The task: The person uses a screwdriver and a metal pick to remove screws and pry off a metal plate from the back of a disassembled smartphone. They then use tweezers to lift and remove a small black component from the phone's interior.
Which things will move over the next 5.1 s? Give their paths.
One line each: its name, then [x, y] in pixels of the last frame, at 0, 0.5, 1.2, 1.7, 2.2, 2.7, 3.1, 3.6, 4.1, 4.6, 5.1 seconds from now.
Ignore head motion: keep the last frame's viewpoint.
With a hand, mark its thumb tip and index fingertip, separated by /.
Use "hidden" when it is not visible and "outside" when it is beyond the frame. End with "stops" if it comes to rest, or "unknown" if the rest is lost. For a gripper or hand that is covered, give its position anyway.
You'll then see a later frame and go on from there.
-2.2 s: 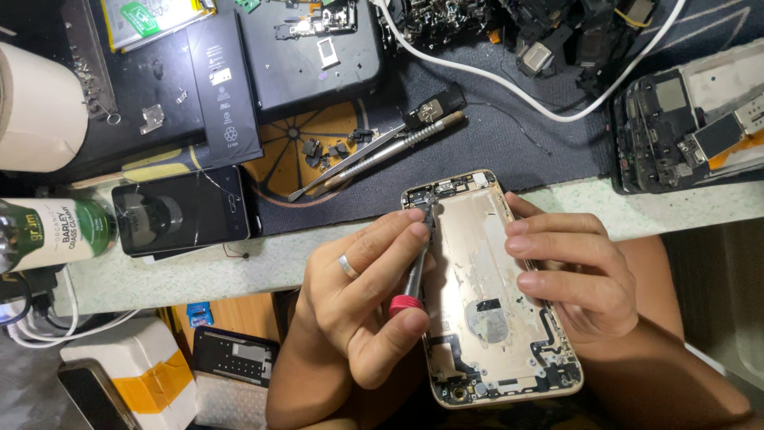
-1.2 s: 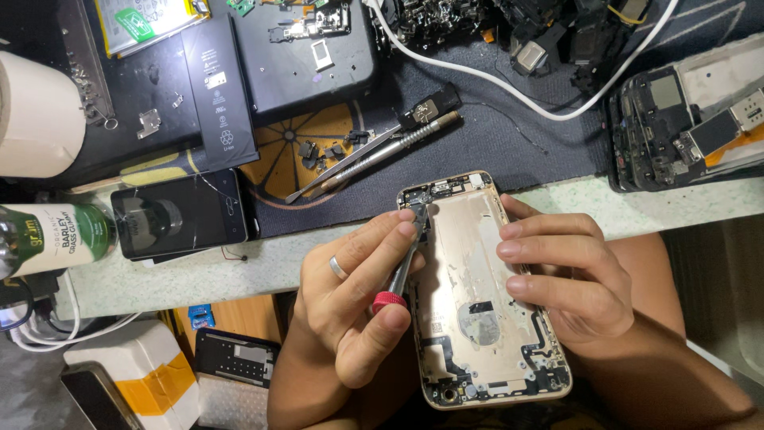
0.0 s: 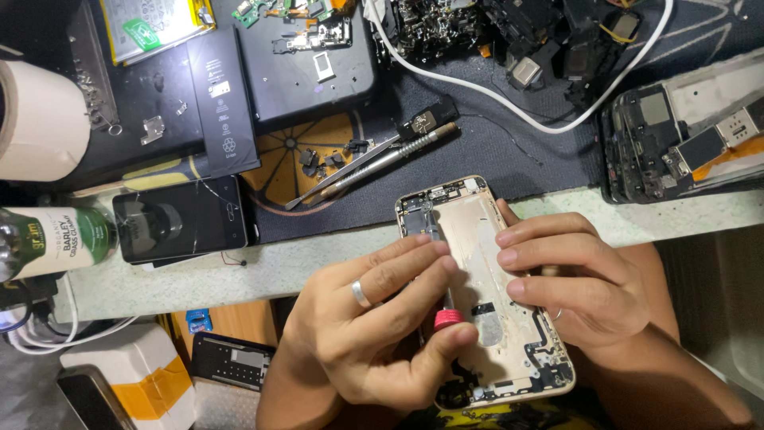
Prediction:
gold phone back housing: [485, 290] [479, 294] [471, 293] [470, 293] [467, 293] [474, 290] [473, 290] [486, 287] [489, 287] [478, 287] [478, 288]
silver screwdriver with red cap: [442, 269] [433, 269] [405, 278] [406, 277] [409, 277] [436, 279] [433, 277] [382, 259] [324, 239] [316, 246] [336, 248]
small dark phone component with thin wire: [424, 220] [424, 220] [412, 220] [412, 220] [412, 219] [415, 224] [417, 222] [411, 217] [364, 210] [351, 217] [361, 219]
left hand: [469, 318]/[444, 333] [452, 322]/[433, 319] [418, 297]/[414, 321] [418, 278]/[414, 320] [428, 320]/[419, 319] [452, 321]/[433, 344] [451, 324]/[427, 334] [388, 264]/[394, 226] [343, 246]/[262, 258] [343, 241]/[264, 266] [362, 238]/[303, 258]
right hand: [500, 306]/[517, 277] [491, 300]/[508, 280] [489, 301]/[503, 283] [490, 304]/[501, 286] [489, 306]/[496, 286] [499, 312]/[507, 285] [510, 322]/[506, 284] [511, 291]/[516, 271] [505, 294]/[523, 265] [509, 278]/[512, 268] [511, 285]/[508, 270]

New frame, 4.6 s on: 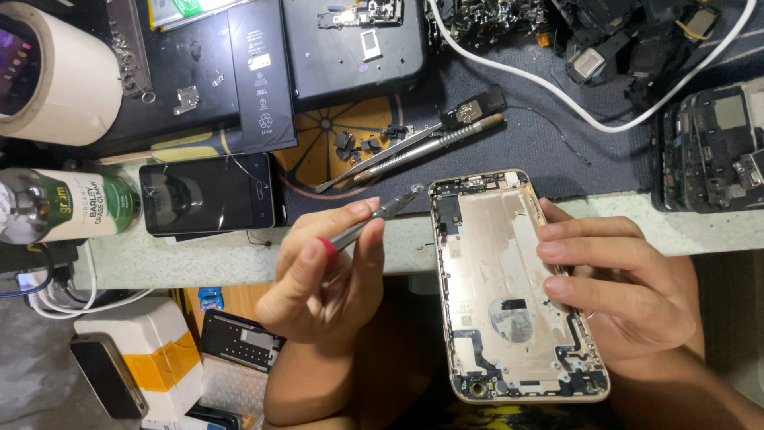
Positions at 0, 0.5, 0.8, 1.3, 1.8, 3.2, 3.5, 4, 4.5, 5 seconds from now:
gold phone back housing: [512, 287] [512, 287] [509, 286] [473, 276] [469, 249] [467, 267] [464, 263] [470, 261] [457, 257] [452, 260]
silver screwdriver with red cap: [356, 228] [377, 232] [375, 226] [361, 222] [371, 211] [406, 222] stops
metal pick with blade tip: [430, 148] [430, 148] [430, 148] [430, 148] [430, 148] [430, 164] [425, 166] [439, 122] [318, 168] [339, 234]
small dark phone component with thin wire: [402, 201] [415, 203] [416, 202] [413, 197] [417, 179] [458, 172] stops
left hand: [378, 227]/[306, 243] [397, 225]/[349, 239] [393, 223]/[337, 231] [372, 231]/[296, 231] [382, 212]/[364, 217] [393, 176]/[383, 179] [382, 178]/[385, 174] [407, 168]/[422, 130] [373, 222]/[358, 174] [395, 263]/[396, 243]
right hand: [546, 280]/[551, 269] [548, 287]/[547, 272] [536, 292]/[546, 274] [511, 311]/[505, 298] [484, 309]/[457, 298] [472, 319]/[460, 317] [470, 317]/[462, 314] [480, 312]/[462, 311] [503, 300]/[474, 293] [505, 300]/[501, 269]

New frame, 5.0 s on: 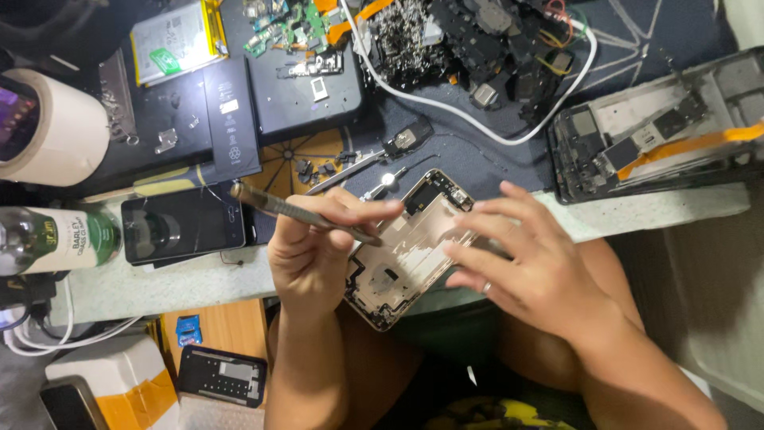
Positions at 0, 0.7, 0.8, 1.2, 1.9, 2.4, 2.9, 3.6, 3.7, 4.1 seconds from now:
gold phone back housing: [408, 247] [412, 249] [422, 263] [426, 269] stops
metal pick with blade tip: [304, 216] [391, 297] [389, 297] [395, 293] [402, 294] stops
left hand: [350, 236]/[352, 223] [407, 291]/[407, 274] [404, 288]/[406, 268] [412, 286]/[408, 266] [416, 286]/[417, 265] [419, 280]/[418, 264] [423, 284]/[421, 271] [416, 280]/[416, 266] stops
right hand: [456, 280]/[447, 249] [474, 256]/[456, 240] [458, 258]/[461, 242] [449, 263]/[457, 238] [450, 262]/[460, 238] stops

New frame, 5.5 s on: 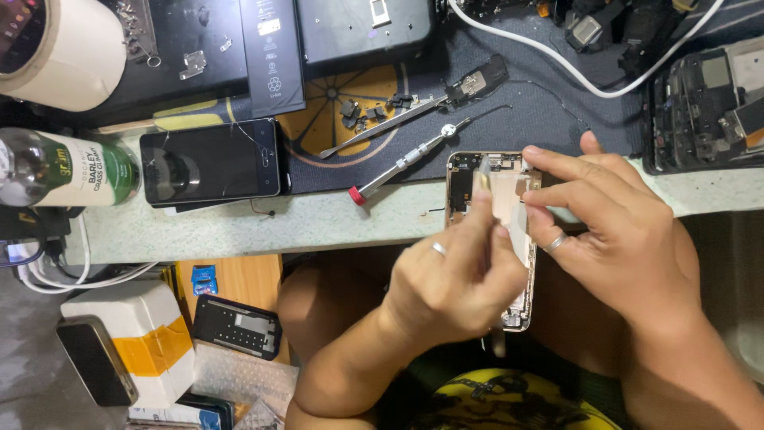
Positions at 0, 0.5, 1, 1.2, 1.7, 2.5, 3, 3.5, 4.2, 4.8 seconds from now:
gold phone back housing: [492, 239] [496, 248] [533, 239] [543, 240] [537, 241] [523, 235] stops
metal pick with blade tip: [491, 260] [444, 271] [436, 261] [426, 251] [408, 260] [436, 268] [446, 267] stops
left hand: [505, 236]/[497, 236] [472, 231]/[462, 232] [480, 226]/[466, 217] [478, 226]/[466, 213] [467, 226]/[460, 222] [462, 235]/[459, 225] [464, 241]/[462, 227] [468, 236]/[464, 233] stops
right hand: [525, 209]/[533, 191] [523, 208]/[524, 184] [539, 169]/[533, 140] [536, 173]/[524, 147] [532, 175]/[520, 154] [520, 173]/[498, 153] stops

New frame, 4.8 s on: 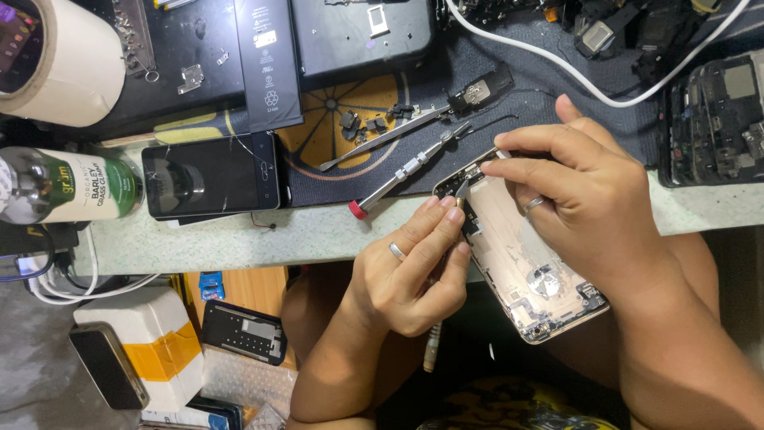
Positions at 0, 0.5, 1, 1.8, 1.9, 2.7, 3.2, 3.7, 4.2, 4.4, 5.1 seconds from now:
metal pick with blade tip: [444, 278] [439, 280] [439, 284] [439, 284] [438, 285] [446, 280] [444, 277] [445, 273] [451, 270] [455, 268] [461, 262]
left hand: [461, 243]/[456, 246] [459, 245]/[453, 246] [452, 252]/[454, 243] [454, 247]/[452, 244] [454, 247]/[452, 244] [466, 245]/[457, 252] [462, 242]/[454, 245] [465, 246]/[461, 237] [470, 248]/[467, 231] [471, 247]/[469, 227] [476, 234]/[477, 218]
right hand: [510, 178]/[490, 163] [510, 178]/[489, 163] [516, 159]/[510, 144] [512, 160]/[512, 144] [513, 157]/[513, 143] [512, 159]/[524, 137] [513, 161]/[525, 140] [515, 159]/[525, 139] [510, 158]/[517, 141] [514, 157]/[515, 142] [509, 159]/[510, 145]

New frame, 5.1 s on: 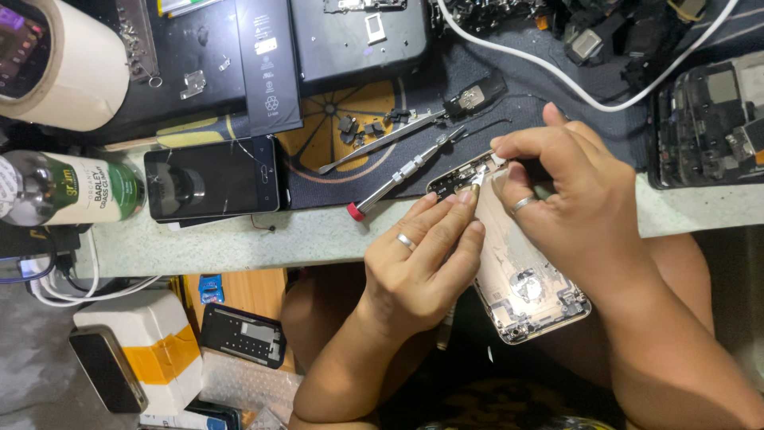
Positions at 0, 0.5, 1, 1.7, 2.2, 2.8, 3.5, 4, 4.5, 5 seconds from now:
gold phone back housing: [509, 247] [511, 247] [498, 246] [499, 250] [498, 247] [500, 250] [489, 249] stops
metal pick with blade tip: [460, 262] [459, 273] [470, 279] [465, 278] [465, 275] [467, 278] [456, 275] [455, 276] [450, 276] [449, 274]
left hand: [475, 235]/[475, 218] [477, 249]/[475, 235] [485, 243]/[476, 249] [480, 247]/[479, 235] [478, 245]/[475, 236] [480, 243]/[475, 243] [471, 240]/[465, 240] [472, 241]/[467, 241] [468, 241]/[462, 239] [469, 243]/[464, 230]
right hand: [507, 161]/[508, 148] [512, 169]/[504, 153] [506, 173]/[492, 153] [493, 188]/[497, 161] [483, 176]/[490, 157] [478, 180]/[483, 155] [489, 176]/[480, 156] [491, 177]/[478, 156] [490, 177]/[479, 155] [484, 178]/[481, 153]

